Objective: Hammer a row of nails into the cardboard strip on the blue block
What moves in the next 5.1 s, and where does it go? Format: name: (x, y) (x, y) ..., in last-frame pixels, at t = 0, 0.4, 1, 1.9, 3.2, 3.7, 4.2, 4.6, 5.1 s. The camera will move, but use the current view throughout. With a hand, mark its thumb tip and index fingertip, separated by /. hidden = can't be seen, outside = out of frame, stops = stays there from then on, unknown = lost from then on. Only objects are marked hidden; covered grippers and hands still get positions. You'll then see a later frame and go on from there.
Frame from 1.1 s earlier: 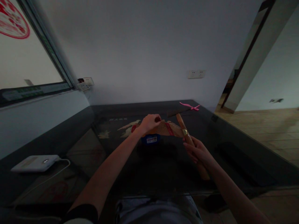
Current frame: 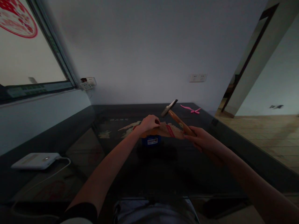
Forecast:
wooden-handled hammer: (188, 129) (187, 131) (187, 130) (189, 130) (209, 151) (206, 158) (197, 155) (188, 149) (185, 144)
brown cardboard strip with red bands: (159, 131) (159, 131) (159, 131) (159, 131) (157, 131) (163, 128) (181, 125) stops
blue block with label: (152, 141) (152, 141) (152, 141) (152, 141) (152, 142) (158, 138) (175, 133) stops
right hand: (183, 137)/(183, 135) (183, 137)/(184, 136) (184, 136)/(185, 135) (185, 136)/(185, 135) (212, 164)/(212, 157) (210, 167)/(209, 160) (196, 158)/(195, 153) (188, 152)/(187, 148) (184, 146)/(184, 143)

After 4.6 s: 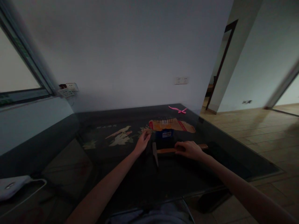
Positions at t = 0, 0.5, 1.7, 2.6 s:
wooden-handled hammer: (177, 150) (173, 145) (172, 144) (172, 142)
left hand: (151, 136)/(150, 132) (154, 145)/(153, 140) (158, 150)/(156, 142) (153, 147)/(154, 142)
right hand: (176, 153)/(176, 148) (173, 147)/(173, 144) (173, 146)/(173, 143) (175, 141)/(175, 141)

